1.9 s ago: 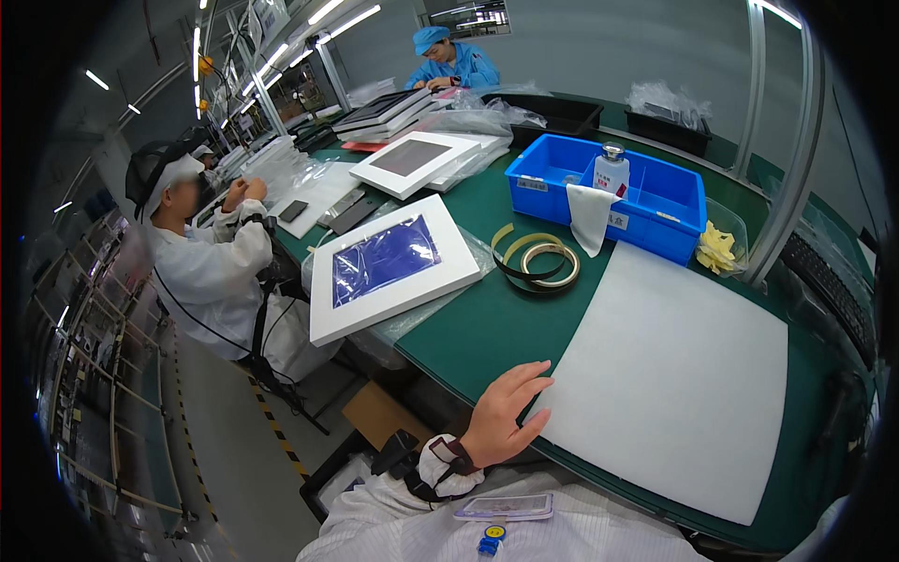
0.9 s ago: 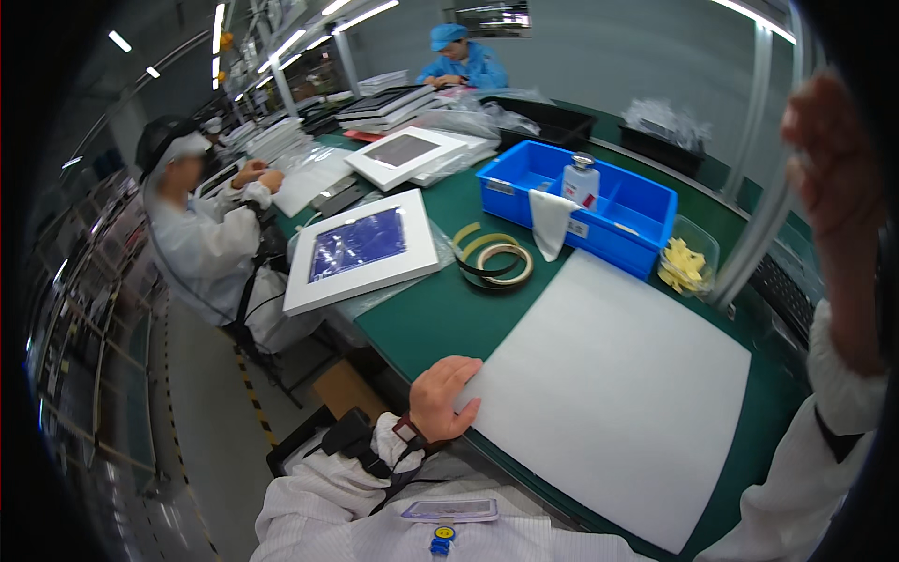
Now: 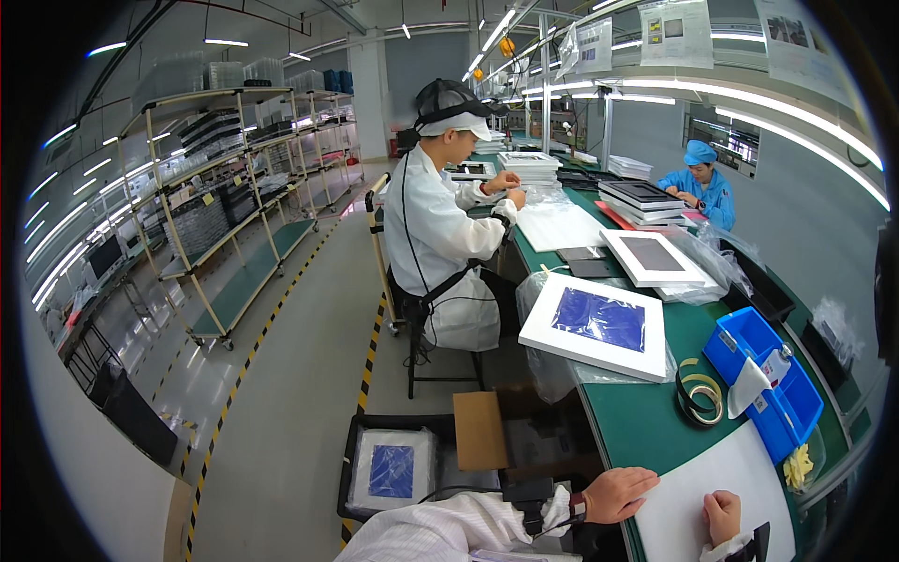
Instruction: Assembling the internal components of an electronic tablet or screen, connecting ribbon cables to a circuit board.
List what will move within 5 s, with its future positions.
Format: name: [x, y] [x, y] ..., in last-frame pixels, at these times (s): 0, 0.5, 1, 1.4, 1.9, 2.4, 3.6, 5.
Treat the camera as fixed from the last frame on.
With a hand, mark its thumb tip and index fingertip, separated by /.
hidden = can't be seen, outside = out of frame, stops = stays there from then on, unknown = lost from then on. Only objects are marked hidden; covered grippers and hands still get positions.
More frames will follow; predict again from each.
left hand: [640, 496]/[656, 474] [643, 496]/[655, 479] [649, 493]/[660, 480] [667, 498]/[665, 488] [671, 500]/[670, 489] [571, 490]/[580, 482] [426, 525]/[419, 526] [476, 538]/[475, 538]
right hand: [707, 497]/[706, 515] [710, 494]/[709, 512] [719, 486]/[716, 501] [737, 479]/[737, 493] [743, 471]/[740, 490] [725, 489]/[726, 507] [744, 510]/[743, 527] [721, 522]/[725, 537]

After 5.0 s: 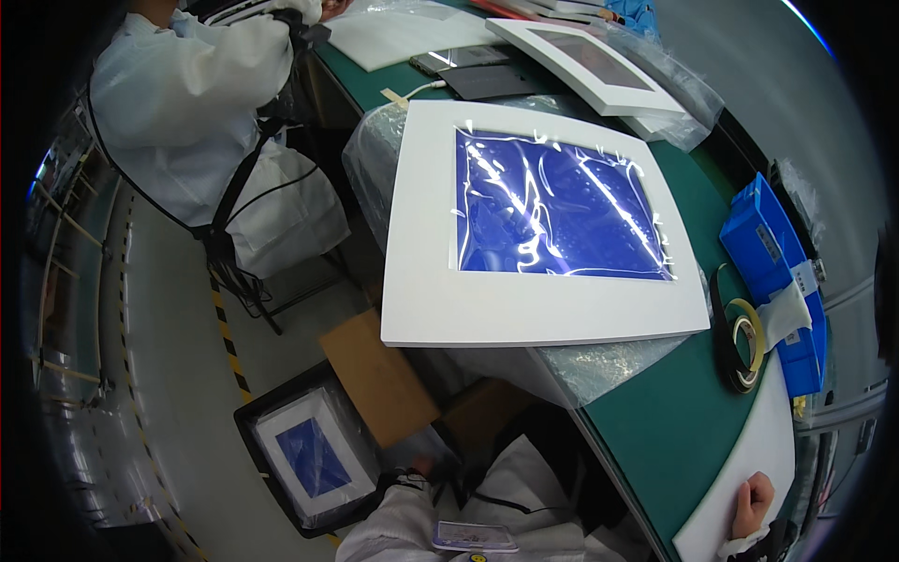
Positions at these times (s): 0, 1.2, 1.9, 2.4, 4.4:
white tablet with blue screen: [551, 218] [577, 215] [560, 216] [401, 363] [756, 410]
clear plastic bag: [562, 365] [562, 365] [562, 365] [664, 241] outside
left hand: [436, 465]/[434, 463] [362, 264]/[401, 254] [394, 260]/[414, 240] [240, 453]/[257, 412] [593, 470]/[584, 415]
right hand: [745, 483]/[749, 499] [723, 467]/[725, 475] [752, 487]/[753, 488] [683, 319]/[680, 309] outside

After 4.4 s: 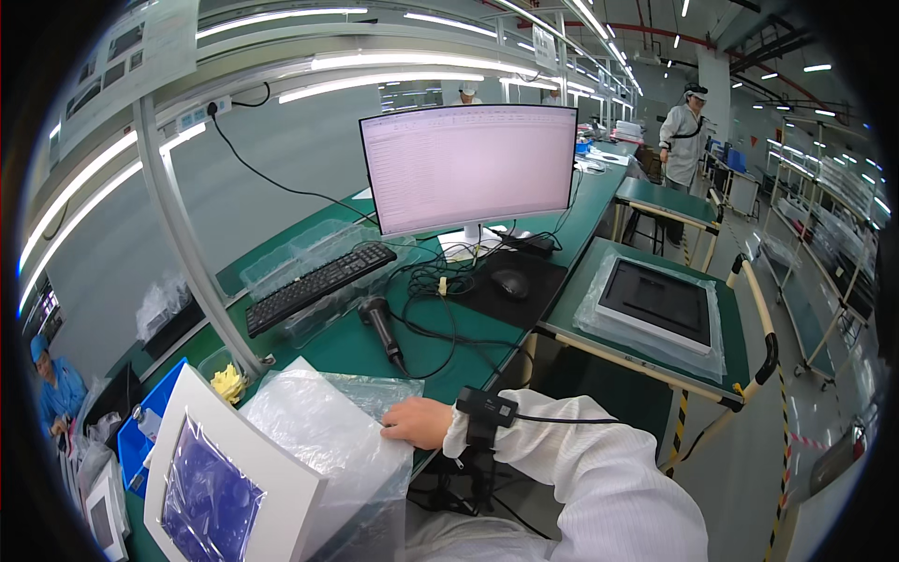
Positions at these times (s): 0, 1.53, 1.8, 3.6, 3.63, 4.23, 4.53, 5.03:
white tablet with blue screen: [218, 485] [207, 506] [214, 508] [204, 429] [198, 423] [252, 482] [252, 480] [230, 491]
black back cover: hidden hidden hidden hidden hidden [265, 478] [264, 476] [248, 464]
clear plastic bag: [344, 450] [348, 475] [350, 460] [324, 543] stops
left hand: outside outside outside [203, 537]/[201, 514] [200, 531]/[194, 508] [189, 487]/[178, 467] [189, 487]/[180, 467] [170, 513]/[148, 503]
right hand: [406, 437]/[390, 435] [413, 437]/[386, 433] [417, 426]/[383, 425] [309, 396]/[300, 380] [303, 389]/[292, 368] [307, 388]/[288, 382] [305, 389]/[287, 386] [259, 358]/[246, 366]

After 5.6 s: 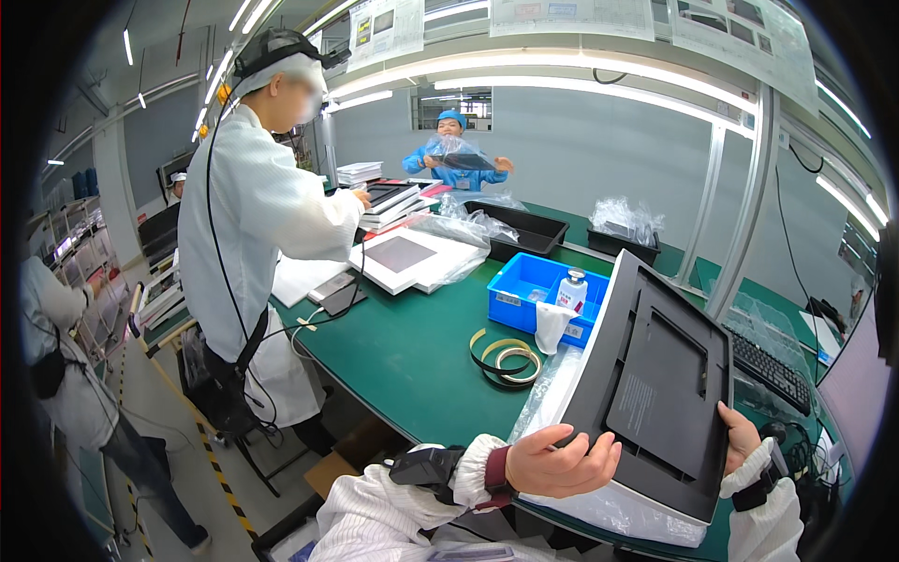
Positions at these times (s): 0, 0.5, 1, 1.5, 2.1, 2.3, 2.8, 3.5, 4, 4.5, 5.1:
white tablet with blue screen: [649, 391] [656, 414] [623, 441] [603, 439] [600, 428] [593, 440] [593, 440] [608, 445] [597, 444] stops
black back cover: [663, 382] [667, 416] [629, 441] [605, 442] [606, 425] [601, 418] [630, 415] [744, 362] [743, 352] [742, 353] [747, 346]
roll of black tape with yellow backing: [510, 362] [510, 362] [510, 362] [510, 362] [510, 362] [510, 362] [510, 362] [510, 362] [510, 362] [511, 365] [578, 363]
left hand: [596, 457]/[610, 451] [563, 406]/[591, 401] [558, 470]/[568, 462] [536, 468]/[522, 447] [542, 433]/[530, 414] [549, 420]/[551, 404] [580, 412]/[586, 396] [522, 450]/[525, 420] [505, 439]/[514, 412] [482, 343]/[474, 337] [607, 340]/[612, 334]
right hand: [719, 403]/[705, 408] [734, 366]/[724, 359] [646, 381]/[650, 377] [628, 389]/[631, 382] [628, 362]/[627, 356] [630, 357]/[629, 347] [636, 509]/[642, 474] [780, 403]/[780, 399] [779, 392]/[777, 384] stops

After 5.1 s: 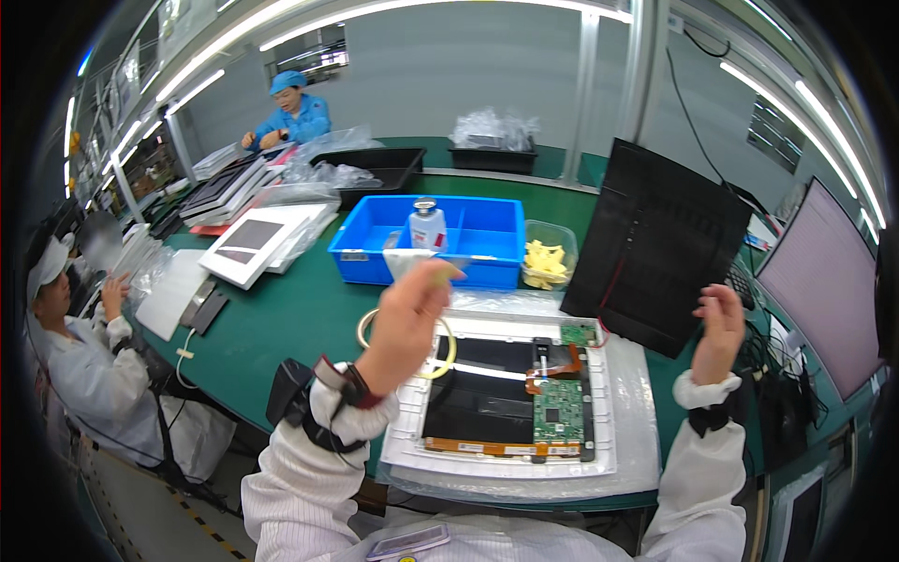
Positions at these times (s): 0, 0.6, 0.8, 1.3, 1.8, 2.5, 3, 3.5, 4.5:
short strip of black tape: hidden hidden hidden hidden hidden [575, 424] [557, 423] [549, 426] [547, 419]
left hand: [448, 289]/[454, 280] [565, 394]/[560, 384] [559, 405]/[559, 398] [559, 418]/[556, 416] [558, 426]/[551, 425] [510, 326]/[509, 342] [544, 427]/[547, 420] [543, 433]/[544, 425] [535, 427]/[538, 421]
right hand: [711, 300]/[709, 289] [583, 402]/[576, 395] [567, 414]/[568, 408] [563, 426]/[566, 419] [563, 430]/[568, 423] [574, 429]/[577, 421] [560, 421]/[561, 416] [554, 427]/[553, 421] [551, 426]/[556, 418]

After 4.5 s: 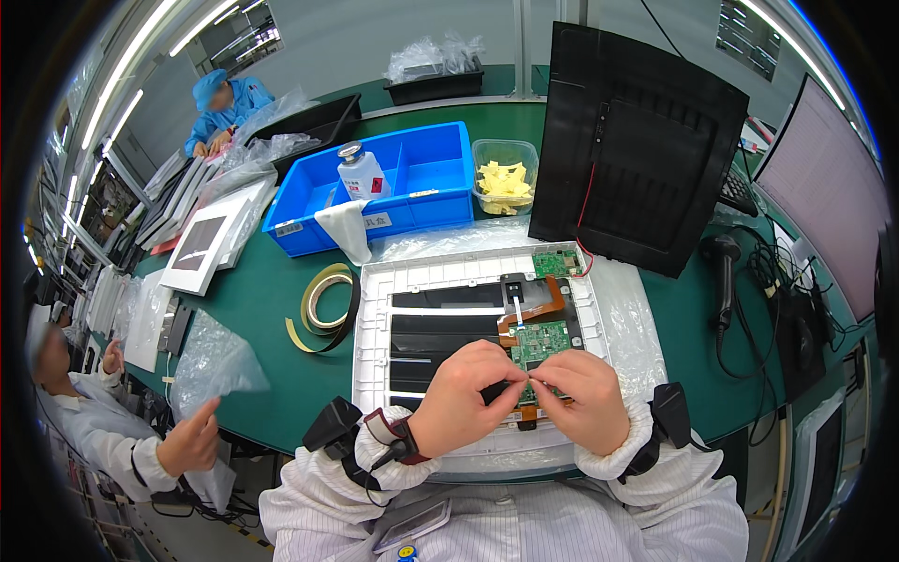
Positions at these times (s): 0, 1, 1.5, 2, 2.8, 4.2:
short strip of black tape: [530, 377] [571, 333] [589, 321] [553, 341] [539, 281] [548, 277]
left hand: [517, 387]/[519, 381] [490, 164]/[491, 165] [523, 210]/[516, 212] [551, 340]/[546, 339] [506, 287]/[516, 273] [530, 297]/[538, 284]
right hand: [536, 384]/[540, 375] [578, 338]/[571, 336] [590, 333]/[596, 322] [563, 361]/[562, 350] [562, 281]/[570, 277] [553, 274]/[561, 271]

